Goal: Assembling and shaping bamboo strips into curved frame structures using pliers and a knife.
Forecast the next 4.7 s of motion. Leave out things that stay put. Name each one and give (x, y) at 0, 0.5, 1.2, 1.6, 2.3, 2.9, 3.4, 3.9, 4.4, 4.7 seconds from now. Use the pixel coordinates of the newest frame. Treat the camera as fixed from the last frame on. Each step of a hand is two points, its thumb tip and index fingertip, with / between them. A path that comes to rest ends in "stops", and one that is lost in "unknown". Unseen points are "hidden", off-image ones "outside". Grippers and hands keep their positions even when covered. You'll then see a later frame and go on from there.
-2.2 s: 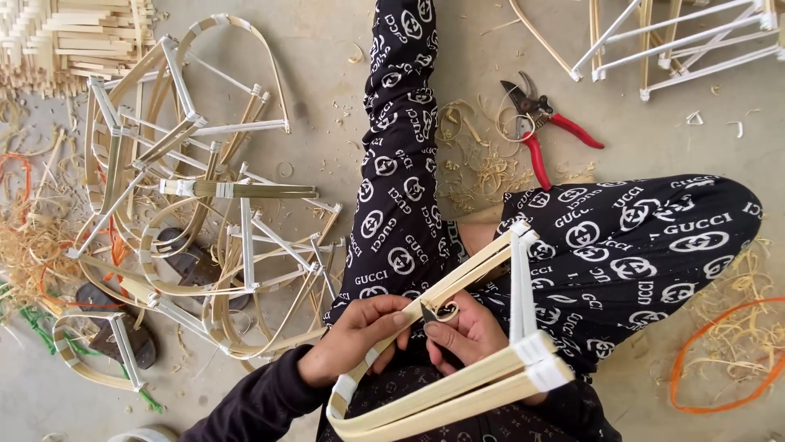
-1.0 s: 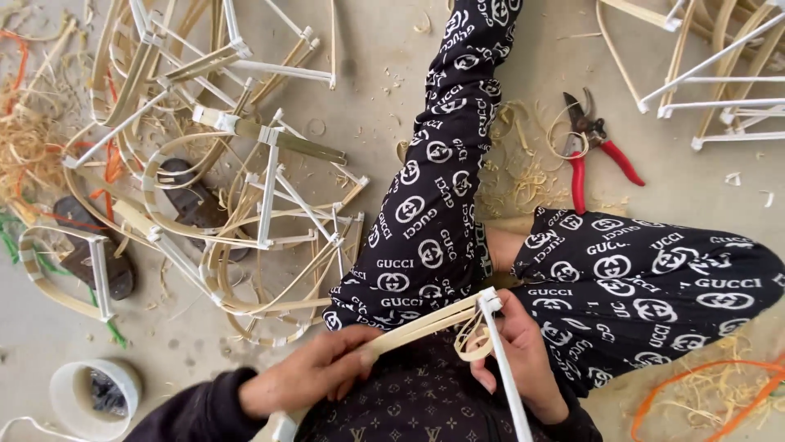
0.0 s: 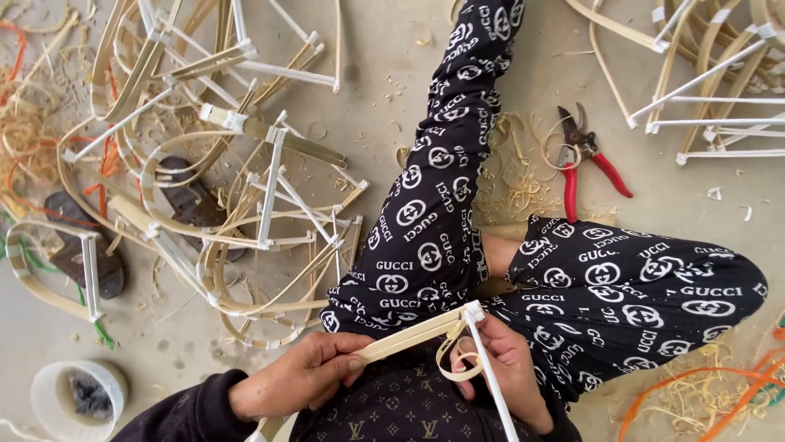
large U-shaped bamboo frame with white crossbar: (405, 368) (434, 320) (411, 198) (517, 218) (529, 247) (542, 248) (526, 275) (522, 291) (509, 291) (470, 245)
knife with wooden handle: hidden hidden (513, 273) (541, 288) (516, 294) (538, 314) (522, 337) (519, 351) (526, 349) (546, 341)
left hand: (357, 364)/(383, 350) (396, 311)/(416, 311) (443, 253)/(465, 240) (428, 273)/(420, 221) (461, 319)/(464, 273) (455, 334)/(470, 267) (443, 277)/(461, 262) (445, 279)/(463, 265) (442, 278)/(462, 266) (429, 260)/(444, 245)
right hand: (464, 342)/(451, 324) (471, 307)/(489, 264) (532, 168)/(543, 139) (551, 206)/(517, 210) (514, 209)/(509, 187) (541, 229)/(505, 205) (503, 278)/(482, 260) (480, 281)/(469, 255) (484, 273)/(465, 257) (529, 243)/(513, 216)

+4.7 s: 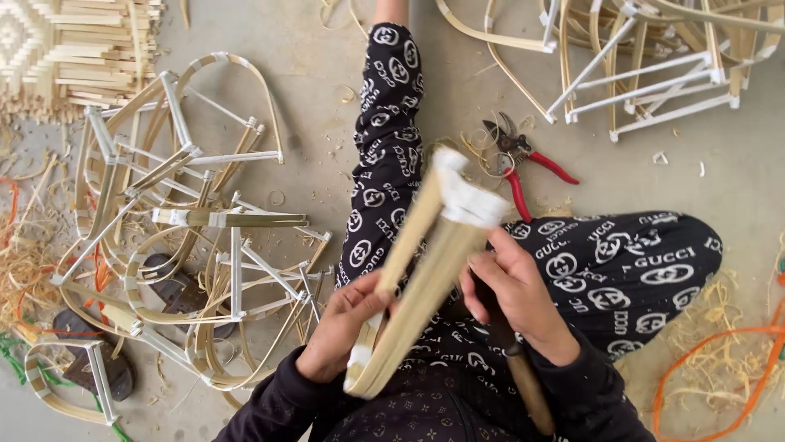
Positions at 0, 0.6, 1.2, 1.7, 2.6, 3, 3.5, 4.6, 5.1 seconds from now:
large U-shaped bamboo frame with white crossbar: (423, 270) (367, 301) (435, 320) (422, 328) (411, 329) (412, 328) (446, 335) (432, 235) (623, 72)
small U-shaped bamboo frame with double white crossbar: (231, 110) (231, 110) (231, 110) (231, 110) (231, 110) (231, 110) (231, 110) (231, 110) (217, 129)
knife with wooden handle: (509, 350) (477, 365) (496, 363) (501, 357) (499, 362) (503, 362) (481, 369) (459, 309) (459, 309)
left hand: (388, 292)/(403, 274) (400, 251)/(386, 232) (402, 286)/(422, 264) (394, 295)/(418, 271) (387, 303)/(411, 280) (389, 298)/(415, 279) (402, 311)/(421, 277) (371, 237)/(368, 208) (264, 153)/(243, 162)
right hand: (473, 258)/(457, 234) (442, 275)/(429, 275) (447, 282)/(445, 240) (444, 276)/(424, 273) (436, 289)/(417, 265) (441, 285)/(427, 267) (421, 302)/(407, 269) (502, 264)/(481, 246) (615, 135)/(621, 98)

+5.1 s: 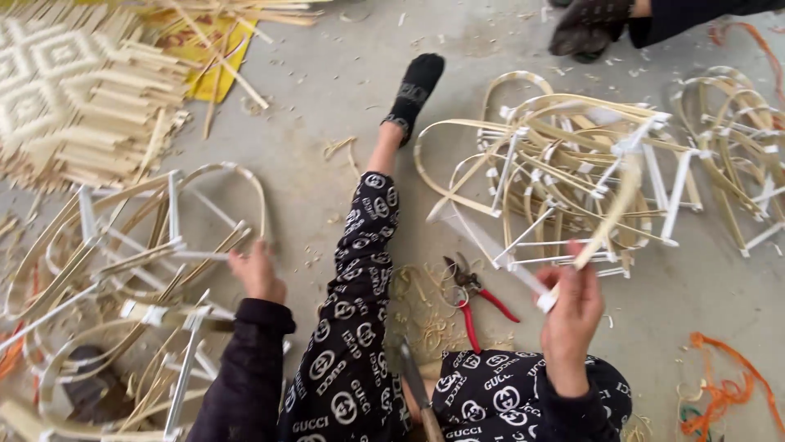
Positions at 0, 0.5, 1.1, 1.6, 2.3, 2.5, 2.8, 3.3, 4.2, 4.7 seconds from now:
large U-shaped bamboo frame with white crossbar: (558, 227) (636, 201) (636, 201) (636, 201) (636, 201) (636, 201) (636, 201) (636, 201) hidden hidden
small U-shaped bamboo frame with double white crossbar: (223, 215) (242, 218) (427, 339) (472, 287) (436, 248) (437, 279) (428, 321) (382, 362) (516, 232) hidden
U-shaped bamboo frame of doubled strips with white crossbar: (166, 316) (166, 316) (166, 316) (166, 316) (166, 316) (166, 316) (166, 316) (166, 316) (166, 316) (238, 267)
left hand: (261, 242)/(237, 247) (232, 242)/(231, 237) (402, 367)/(431, 350) (453, 384)/(472, 335) (384, 299)/(384, 258) (373, 278)/(374, 246) (389, 285)/(398, 255) (394, 284)/(403, 266) (320, 317)/(311, 283) (223, 313)/(204, 293)
right hand: (556, 269)/(557, 244) (460, 301)/(452, 287) (487, 299)/(482, 281) (477, 305)/(472, 296) (503, 325)/(503, 310) (499, 379)/(512, 358) (463, 440)/(472, 414) outside (545, 322)/(549, 320) (436, 347)/(427, 329)

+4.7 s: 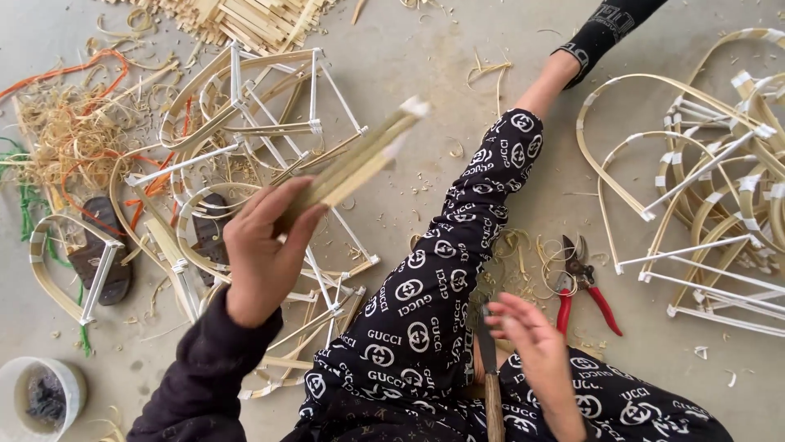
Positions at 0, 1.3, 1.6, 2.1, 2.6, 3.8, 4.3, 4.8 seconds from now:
small U-shaped bamboo frame with double white crossbar: hidden hidden hidden (607, 225) (607, 225) (428, 203) (438, 200) (438, 200)
U-shaped bamboo frame of doubled strips with white crossbar: (350, 166) (489, 303) (481, 310) (523, 339) (553, 415) (578, 402) (521, 389) (475, 415)
knife with wooden handle: (491, 374) (506, 377) (492, 382) (549, 435) (521, 412) (534, 436) (514, 430) (442, 416)
left hand: (322, 209)/(310, 182) (453, 328)/(469, 320) (434, 316)/(452, 309) (448, 317)/(465, 318) (482, 317)/(506, 293) (432, 232)/(430, 220) (450, 353)/(462, 353) (429, 375)/(444, 376)
right hand: (514, 317)/(508, 293) (507, 293)/(508, 267) (482, 330)/(506, 300) (505, 349)/(512, 325) (505, 377)/(497, 360) (522, 366)/(511, 353) (502, 374)/(499, 354) (444, 399)/(443, 366)

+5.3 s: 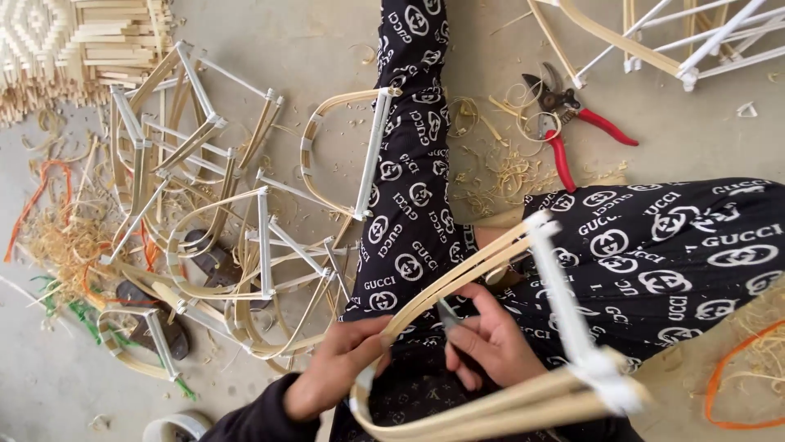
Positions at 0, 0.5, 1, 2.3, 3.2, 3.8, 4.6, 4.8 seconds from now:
U-shaped bamboo frame of doubled strips with white crossbar: (491, 344) (518, 362) (452, 364) (415, 394) (462, 361) (376, 236) (490, 247) (495, 258)
knife with wooden handle: (464, 344) (464, 374) (494, 333) hidden (488, 276) (503, 287) (530, 307) (525, 306)
left hand: (387, 341)/(408, 322) (416, 365)/(442, 349) (365, 394)/(386, 385) (352, 398)/(371, 406) (380, 355)/(403, 355) (398, 312)/(424, 301) (414, 365)/(403, 313) (415, 369)/(406, 320)
right hand: (455, 327)/(450, 292) (455, 365)/(449, 339) (491, 334)/(482, 310) (481, 339)/(472, 324) (488, 316)/(507, 279) (471, 220)/(465, 181) (522, 202)/(467, 209) (521, 203)/(471, 209)

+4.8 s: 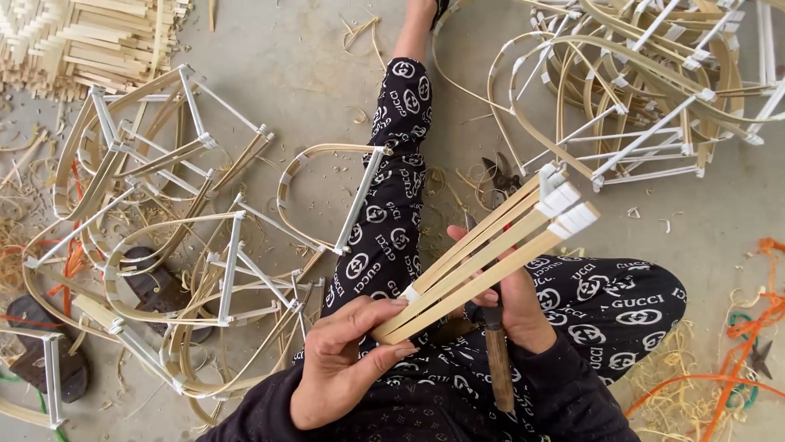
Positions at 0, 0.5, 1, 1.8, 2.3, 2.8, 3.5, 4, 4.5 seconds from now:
U-shaped bamboo frame of doubled strips with white crossbar: (485, 260) (474, 303) (446, 245) (474, 298) (448, 288) (497, 349) (549, 348) (463, 369) (523, 359)
knife with wooden handle: (493, 322) (498, 359) (507, 365) (500, 347) (473, 396) (415, 366) (425, 367) (423, 371) (420, 374)
left hand: (407, 353)/(405, 306) (400, 281)/(414, 239) (386, 177)/(378, 151) (378, 274)/(403, 261) (409, 282)/(430, 272) (401, 297)/(419, 304) (411, 297)/(429, 304) (349, 339)/(365, 348) (390, 322)/(408, 332)
right hand: (497, 233)/(454, 235) (470, 251)/(446, 253) (487, 257)/(461, 273) (460, 277)/(445, 267) (433, 338)/(419, 295) (410, 357)/(410, 305) (420, 366)/(423, 308) (452, 358)/(443, 331) (418, 370)/(414, 338)

